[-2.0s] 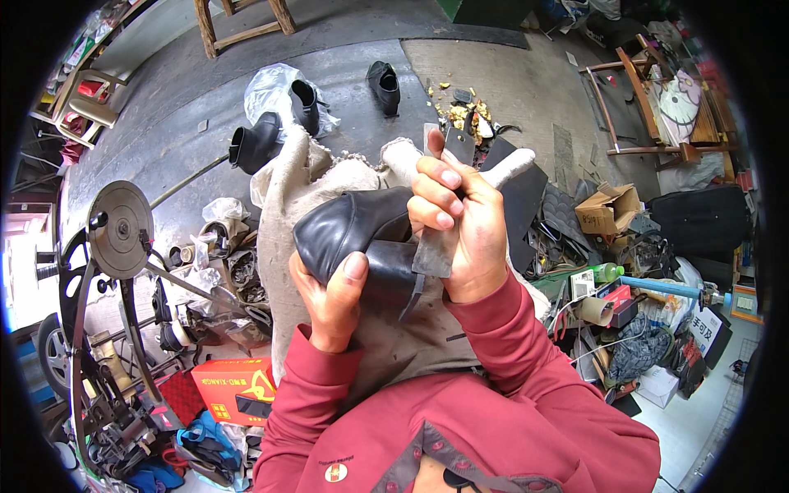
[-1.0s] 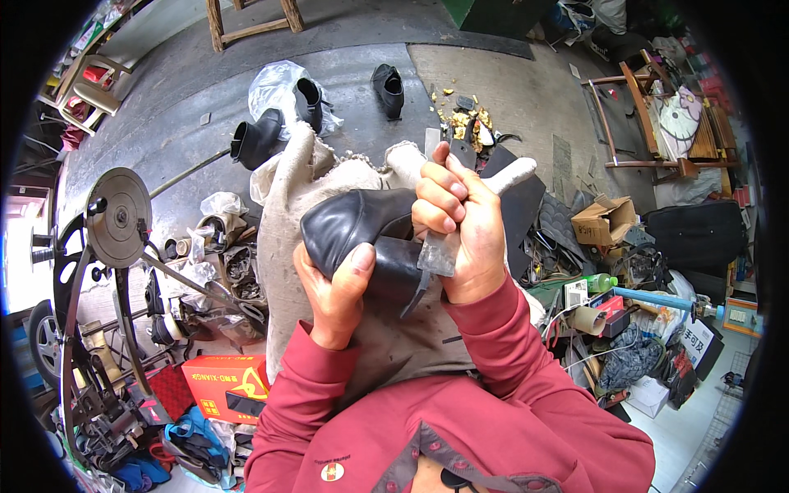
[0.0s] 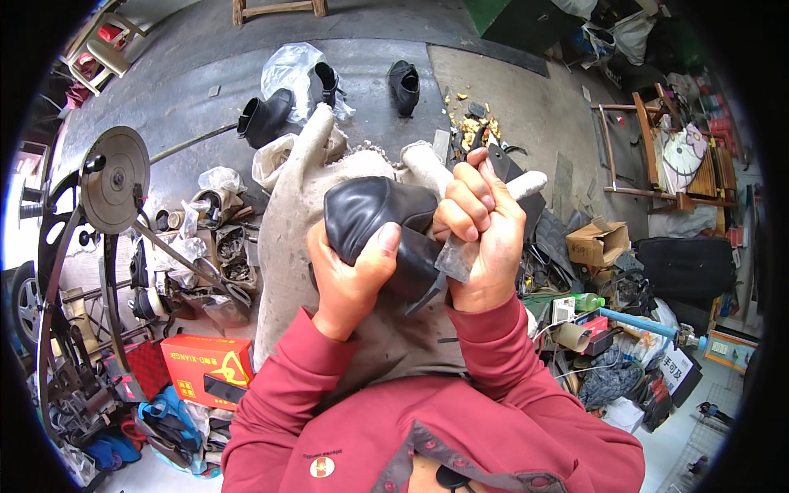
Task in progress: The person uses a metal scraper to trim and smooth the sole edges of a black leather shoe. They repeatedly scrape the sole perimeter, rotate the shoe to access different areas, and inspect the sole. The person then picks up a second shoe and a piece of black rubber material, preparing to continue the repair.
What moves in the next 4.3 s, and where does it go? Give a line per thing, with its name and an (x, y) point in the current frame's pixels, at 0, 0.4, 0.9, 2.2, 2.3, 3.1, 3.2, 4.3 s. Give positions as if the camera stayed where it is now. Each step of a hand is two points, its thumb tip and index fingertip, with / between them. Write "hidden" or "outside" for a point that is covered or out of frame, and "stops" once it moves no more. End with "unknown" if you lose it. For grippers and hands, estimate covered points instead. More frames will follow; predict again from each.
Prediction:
black leather heeled shoe: (380, 222) (378, 223) (375, 214) (381, 202) (384, 200) (389, 197) (388, 195) (378, 177)
flat metal scraper: (473, 216) (482, 213) (492, 209) (495, 228) (492, 232) (468, 265) (472, 267) (493, 225)
left hand: (391, 225)/(385, 230) (396, 221)/(387, 233) (404, 214)/(391, 223) (412, 201)/(395, 213) (412, 202)/(395, 213) (419, 202)/(402, 208) (418, 199)/(403, 206) (406, 174)/(398, 188)
right hand: (495, 157)/(486, 150) (512, 159)/(500, 147) (532, 156)/(513, 140) (553, 185)/(530, 156) (549, 189)/(526, 159) (522, 246)/(470, 219) (511, 248)/(480, 226) (517, 210)/(467, 195)

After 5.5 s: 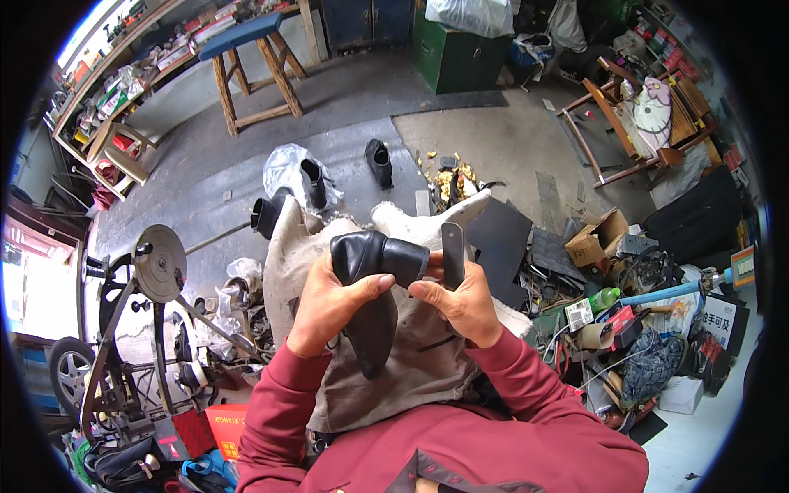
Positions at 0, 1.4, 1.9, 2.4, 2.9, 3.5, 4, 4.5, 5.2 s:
black leather heeled shoe: (367, 277) (368, 259) stops
flat metal scraper: (454, 259) (442, 220) (441, 223) (443, 227) (445, 222) (447, 221) (441, 224) (438, 221) (430, 236)
left hand: (393, 277)/(384, 257) (380, 256)/(379, 258) (382, 254)/(382, 259) (386, 259)/(383, 264) (387, 254)/(384, 259) (386, 253)/(383, 261) (386, 255)/(383, 260) (384, 251)/(378, 264) (386, 255)/(377, 273)
right hand: (412, 283)/(414, 258) (454, 180)/(432, 170) (453, 182)/(433, 171) (453, 186)/(435, 174) (456, 176)/(434, 165) (461, 176)/(436, 166) (458, 176)/(434, 161) (453, 179)/(430, 163) (445, 202)/(424, 191)

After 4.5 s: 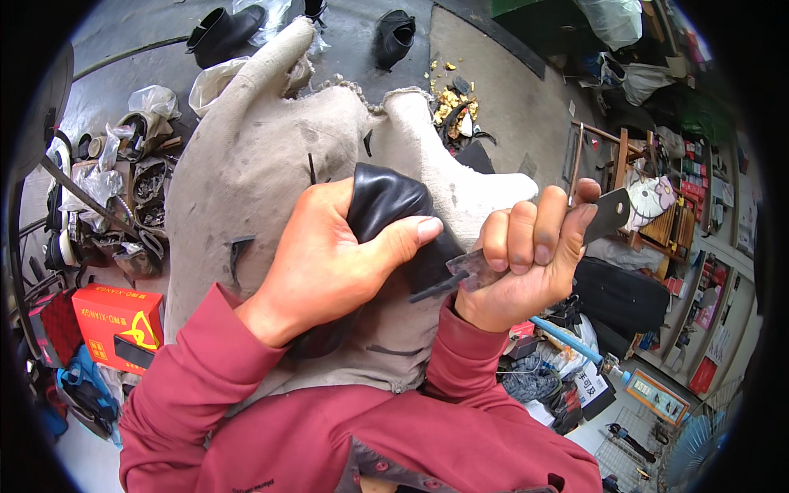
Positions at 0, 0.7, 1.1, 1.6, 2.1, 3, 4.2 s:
black leather heeled shoe: (392, 212) (391, 211) (392, 207) (375, 263) (366, 258) (374, 286) (400, 308)
flat metal scraper: (540, 240) (529, 263) (522, 290) (546, 275) (557, 283) (512, 242) (523, 216)
left hand: (430, 220)/(406, 232) (429, 227)/(393, 243) (429, 224)/(398, 241) (439, 191)/(422, 209) (432, 185)/(421, 194) (426, 326)/(472, 223) (401, 308)/(425, 331)
right hand: (600, 219)/(595, 173) (584, 247)/(577, 212) (560, 283)/(546, 245) (576, 263)/(558, 226) (518, 270)/(538, 224) (443, 270)/(468, 219) (575, 186)/(561, 147)

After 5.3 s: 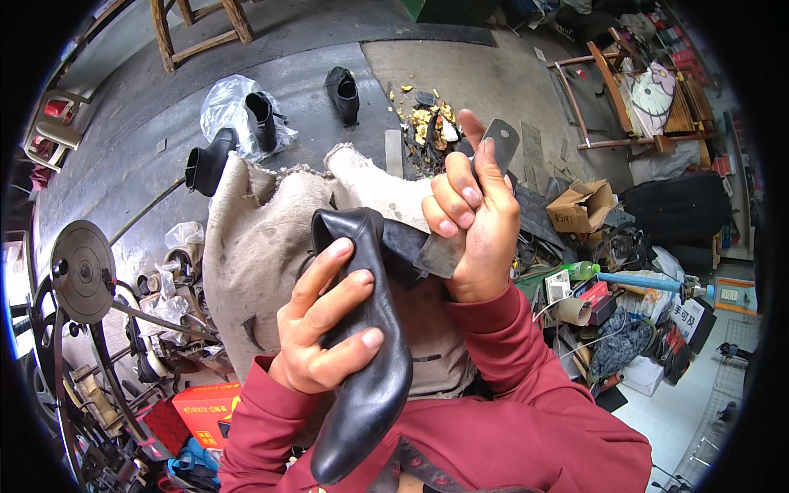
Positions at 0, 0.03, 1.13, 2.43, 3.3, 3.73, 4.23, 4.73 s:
black leather heeled shoe: (370, 320) (370, 321) (326, 270) (355, 203) (339, 190) (335, 189) (334, 190) (315, 190)
flat metal scraper: (469, 200) (469, 200) (461, 143) (455, 91) (468, 114) (483, 121) (466, 123) (473, 147)
left hand: (381, 322)/(377, 333) (381, 321)/(377, 332) (404, 287)/(355, 178) (378, 272)/(366, 219) (387, 266)/(362, 187) (384, 270)/(366, 188) (375, 264)/(356, 195) (367, 262)/(351, 204)
right hand: (499, 140)/(460, 113) (500, 139)/(460, 112) (493, 87)/(450, 68) (445, 59)/(407, 68) (461, 70)/(422, 76) (467, 86)/(433, 92) (447, 90)/(414, 98) (454, 114)/(423, 113)

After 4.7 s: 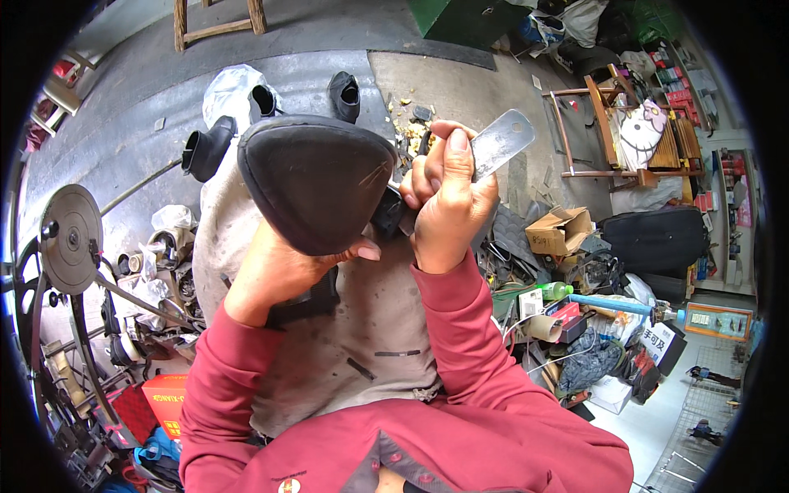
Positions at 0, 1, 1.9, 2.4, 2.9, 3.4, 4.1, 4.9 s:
black leather heeled shoe: (325, 185) (312, 179) (311, 177) (305, 180) (303, 181) (303, 180) (300, 184) (295, 199)
flat metal scraper: (475, 164) (454, 157) (458, 169) (441, 161) (447, 165) (454, 170) (471, 190) (456, 163)
left hand: (367, 258)/(358, 203) (369, 253)/(352, 194) (365, 247)/(352, 188) (360, 251)/(345, 190) (362, 253)/(345, 188) (364, 250)/(346, 183) (359, 238)/(350, 192) (367, 260)/(362, 180)
right hand: (463, 133)/(435, 129) (466, 102)/(433, 125) (468, 115)/(437, 132) (446, 105)/(420, 123) (451, 110)/(426, 130) (464, 117)/(431, 132) (508, 154)/(462, 145) (460, 119)/(435, 134)

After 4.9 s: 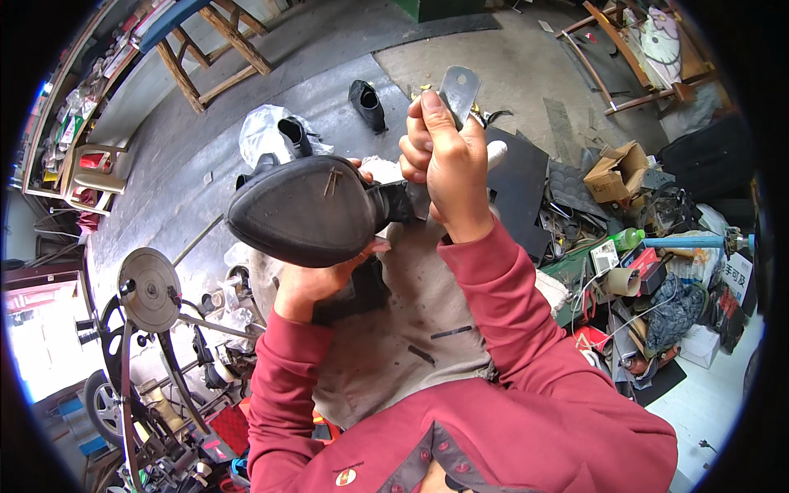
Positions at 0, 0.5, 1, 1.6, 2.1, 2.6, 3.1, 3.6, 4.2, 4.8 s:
black leather heeled shoe: (314, 212) (313, 210) (324, 207) (330, 203) (335, 200) (336, 199) (343, 184) (343, 161) (351, 148) (348, 147)
flat metal scraper: (444, 136) (424, 133) (447, 143) (430, 139) (452, 149) (436, 137) (445, 141) (434, 126) (447, 117) (445, 111)
left hand: (392, 248)/(369, 179) (387, 248)/(371, 203) (395, 250)/(372, 197) (391, 247)/(368, 201) (395, 250)/(370, 203) (397, 253)/(365, 192) (402, 242)/(373, 204) (394, 223)/(374, 185) (391, 185)/(381, 155) (389, 178)/(383, 151)
right hand: (430, 93)/(414, 116) (403, 94)/(394, 119) (436, 96)/(419, 116) (407, 95)/(401, 114) (449, 95)/(433, 114) (417, 92)/(408, 115) (433, 88)/(422, 111) (412, 80)/(403, 103) (427, 66)/(416, 86) (422, 65)/(413, 86)

